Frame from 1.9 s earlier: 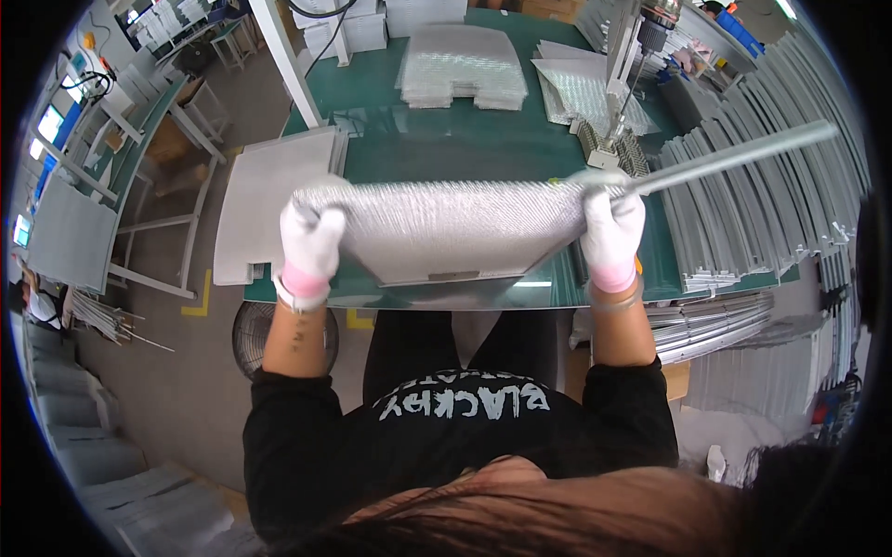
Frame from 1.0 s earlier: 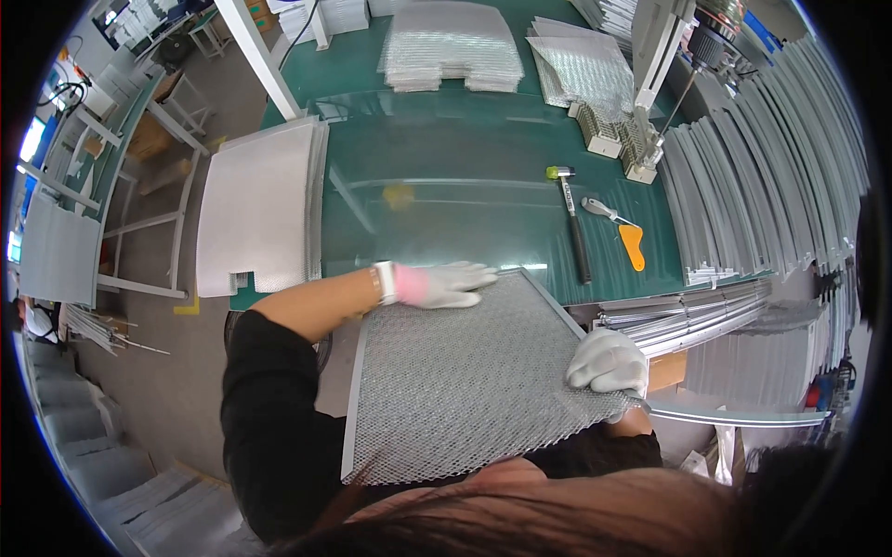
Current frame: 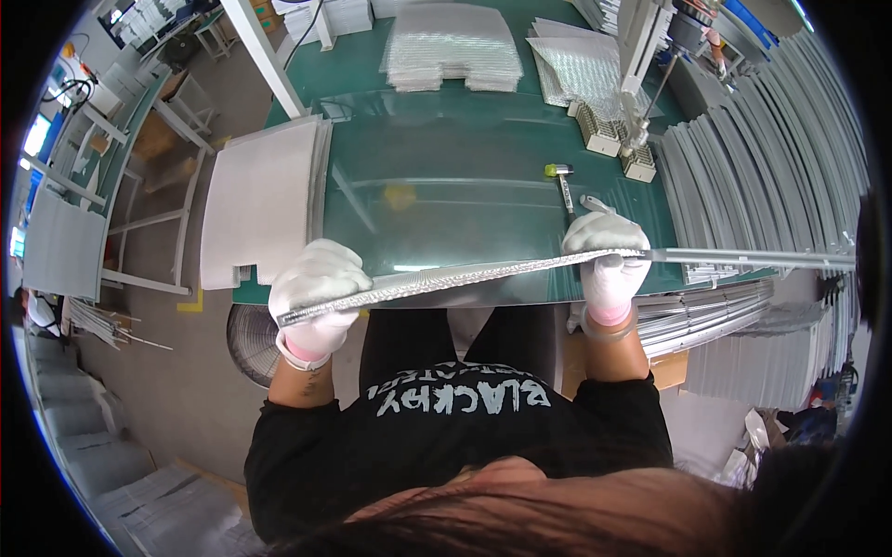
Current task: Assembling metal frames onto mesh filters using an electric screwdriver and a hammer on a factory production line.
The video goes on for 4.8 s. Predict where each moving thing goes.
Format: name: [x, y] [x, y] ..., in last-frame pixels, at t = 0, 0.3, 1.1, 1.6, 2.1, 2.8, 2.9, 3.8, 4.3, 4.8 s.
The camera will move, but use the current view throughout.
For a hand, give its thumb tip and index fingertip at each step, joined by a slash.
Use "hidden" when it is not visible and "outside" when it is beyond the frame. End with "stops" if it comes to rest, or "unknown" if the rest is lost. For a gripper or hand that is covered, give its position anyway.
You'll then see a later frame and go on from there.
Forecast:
framed metal mesh filter: [460, 276] [459, 244] [429, 250] [424, 224] [412, 226] [400, 169] [401, 169] [408, 172] [403, 169] [408, 161]
hammer with black handle: [566, 195] [566, 195] [566, 195] [566, 195] [566, 195] [660, 220] [717, 218] [594, 240] stops
orange electric screwdriver with screw feeder: [683, 25] [683, 25] [683, 25] [683, 25] [683, 25] [683, 25] [683, 25] [683, 25] outside outside
left hand: [369, 305]/[359, 287] [346, 258]/[343, 241] [353, 209]/[307, 168] [340, 159]/[301, 141] [309, 176]/[304, 150] [544, 198]/[581, 156] [547, 196]/[571, 146] [564, 194]/[530, 182] [570, 176]/[544, 176] [572, 172]/[554, 169]
right hand: [594, 257]/[585, 241] [587, 217]/[686, 179] [513, 219]/[472, 197] [493, 183]/[423, 152] [536, 194]/[506, 157] [649, 268]/[663, 224] [692, 278]/[717, 227] [595, 260]/[601, 226] outside outside

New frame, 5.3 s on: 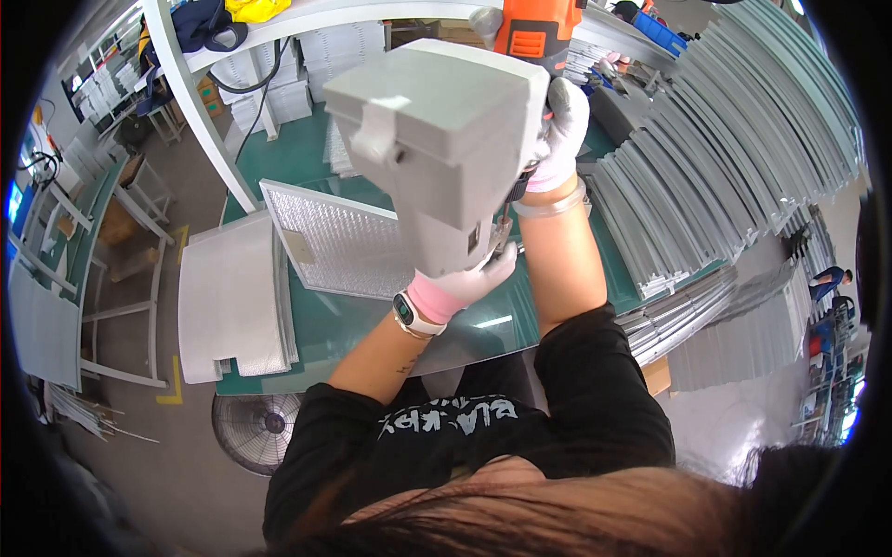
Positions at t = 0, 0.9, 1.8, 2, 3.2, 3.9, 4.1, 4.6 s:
framed metal mesh filter: [355, 245] [404, 339] [472, 408] [472, 410] [481, 415] [559, 418] [639, 388] [622, 415]
orange electric screwdriver with screw feeder: [523, 104] [574, 95] [546, 214] [538, 217] [525, 218] [586, 25] stops
left hand: [508, 242]/[503, 236] [390, 431]/[381, 425] [457, 384]/[443, 376] [457, 387]/[443, 379] [467, 389]/[462, 372] [486, 379]/[475, 361] [293, 324]/[255, 301] [246, 326]/[215, 316]
right hand: [558, 77]/[470, 33] [647, 47]/[599, 25] [566, 233]/[537, 151] [561, 243]/[528, 154] [562, 241]/[492, 206] [579, 394]/[574, 351] [667, 423]/[677, 411] [622, 452]/[630, 452]

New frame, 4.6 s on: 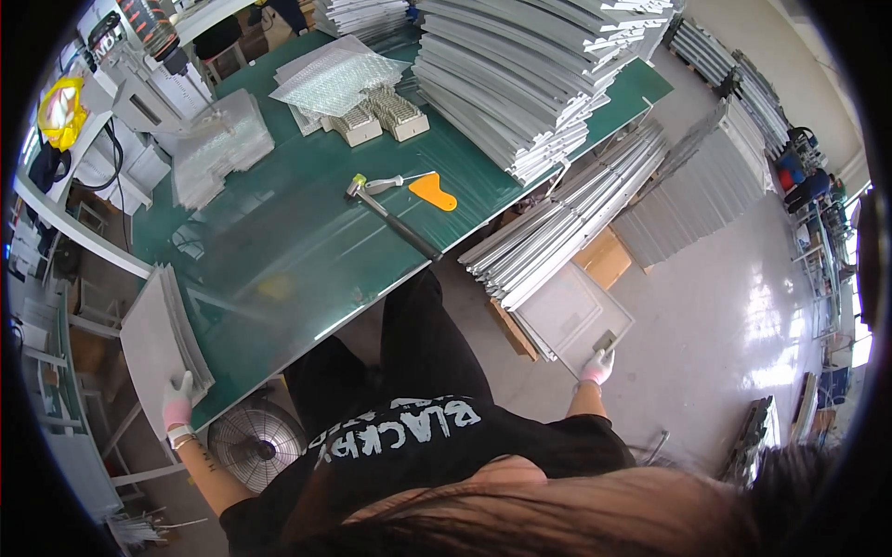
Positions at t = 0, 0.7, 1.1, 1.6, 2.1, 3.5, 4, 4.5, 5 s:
framed metal mesh filter: [571, 315] [532, 306] stops
fine notched mesh sheet: [156, 348] [151, 358] [152, 359] [156, 375] [230, 264] [259, 271] [280, 276] stops
coarse notched mesh sheet: hidden hidden hidden [188, 153] [188, 153] [213, 242] [261, 269] [267, 268] [271, 266]
left hand: [185, 376]/[166, 379] [184, 389]/[166, 389] [186, 402]/[156, 391] [187, 413]/[158, 413] [295, 339]/[262, 329] [219, 320]/[214, 307] [252, 324]/[230, 313] [255, 325]/[231, 313] [253, 325]/[228, 304]
right hand: [602, 349]/[612, 346] [559, 298]/[569, 285] [453, 267]/[448, 249] [411, 292]/[403, 275] [302, 286]/[286, 256] [312, 244]/[320, 199] [335, 281]/[334, 229] [334, 286]/[333, 248] [336, 284]/[336, 253]

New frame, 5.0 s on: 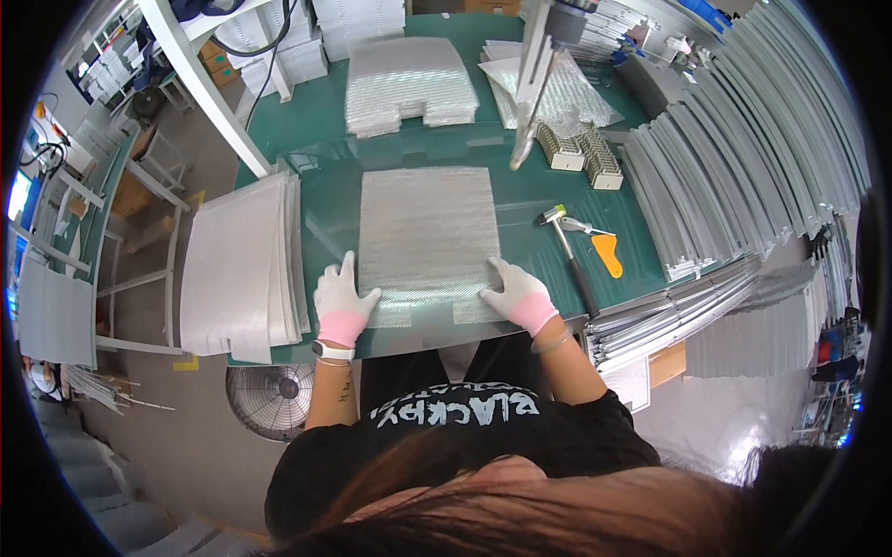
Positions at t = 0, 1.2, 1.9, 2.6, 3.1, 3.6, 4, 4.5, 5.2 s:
shiny notched mesh sheet: [555, 92] [432, 207] [436, 240] [439, 267] [440, 265] [440, 265] [440, 265] [456, 272] [458, 292]
grey plastic latch handle: hidden hidden hidden [583, 158] [459, 371] [458, 358] [460, 355] [492, 359] [507, 364]
left hand: [375, 289]/[354, 254] [384, 272]/[358, 244] [408, 289]/[377, 254] [413, 320]/[395, 277] [426, 349]/[438, 350] [443, 351]/[453, 358] [441, 349]/[453, 352] [484, 327]/[497, 292] [496, 347]/[509, 321]
right hand: [487, 292]/[496, 260] [522, 266]/[545, 211] [498, 277]/[509, 241] [564, 169]/[571, 153] [476, 360]/[469, 352] [467, 347]/[462, 352] [484, 335]/[475, 339] [506, 340]/[486, 346] [512, 340]/[505, 338]

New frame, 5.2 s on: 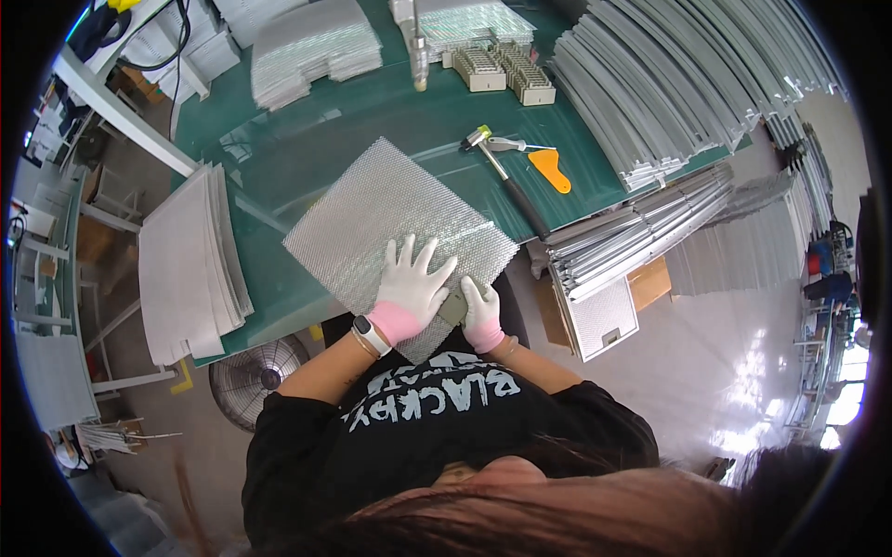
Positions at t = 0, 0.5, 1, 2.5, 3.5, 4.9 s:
shiny notched mesh sheet: [397, 240] [403, 224] [410, 207] [365, 203] [365, 203] [300, 180]
grey plastic latch handle: [453, 305] [448, 290] [445, 283] [377, 261] [377, 261] [363, 286]
aluminium frame strip: hidden hidden [632, 237] [495, 264] [458, 244] [489, 264]
left hand: [445, 290]/[453, 259] [431, 277]/[440, 240] [431, 298]/[432, 249] [345, 328]/[327, 318] [423, 190]/[432, 185] [290, 306]/[250, 265]
right hand: [465, 280]/[458, 279] [441, 292]/[436, 300] [586, 262]/[578, 258] [496, 142]/[483, 153] [459, 248]/[453, 219] [462, 212]/[454, 204]

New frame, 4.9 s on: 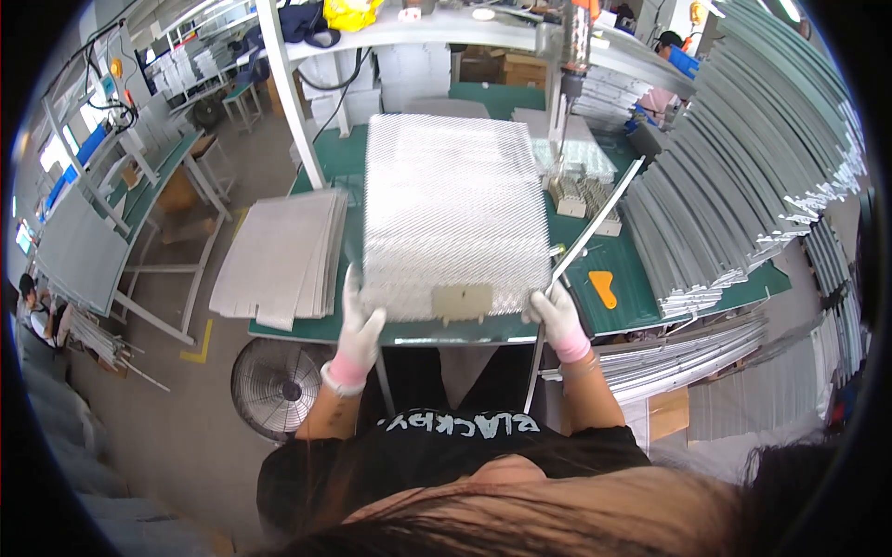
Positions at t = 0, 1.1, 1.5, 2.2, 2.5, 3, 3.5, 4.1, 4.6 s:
shiny notched mesh sheet: [454, 216] [426, 162] [422, 197] [411, 238] [415, 288] [423, 320] [420, 309] [415, 204] [430, 316]
grey plastic latch handle: [461, 301] [428, 258] [421, 274] [410, 281] [408, 269] [421, 278] [423, 269] [422, 274] [422, 277]
aluminium frame strip: [541, 334] [526, 227] [514, 260] [508, 264] [512, 283] [516, 318] [513, 306] [504, 253] [515, 307]
left hand: [378, 315]/[358, 272] [362, 259]/[359, 245] [349, 223]/[347, 196] [334, 240]/[338, 217] [361, 332]/[373, 316] [373, 324]/[390, 315] [441, 301]/[447, 312] [345, 308]/[342, 314] [385, 350]/[407, 325]
right hand: [531, 293]/[526, 287] [497, 256]/[496, 242] [513, 210]/[520, 217] [519, 211]/[513, 197] [540, 287]/[530, 290] [546, 378]/[539, 359] [548, 351]/[539, 334] [545, 268]/[535, 270] [547, 354]/[546, 346]

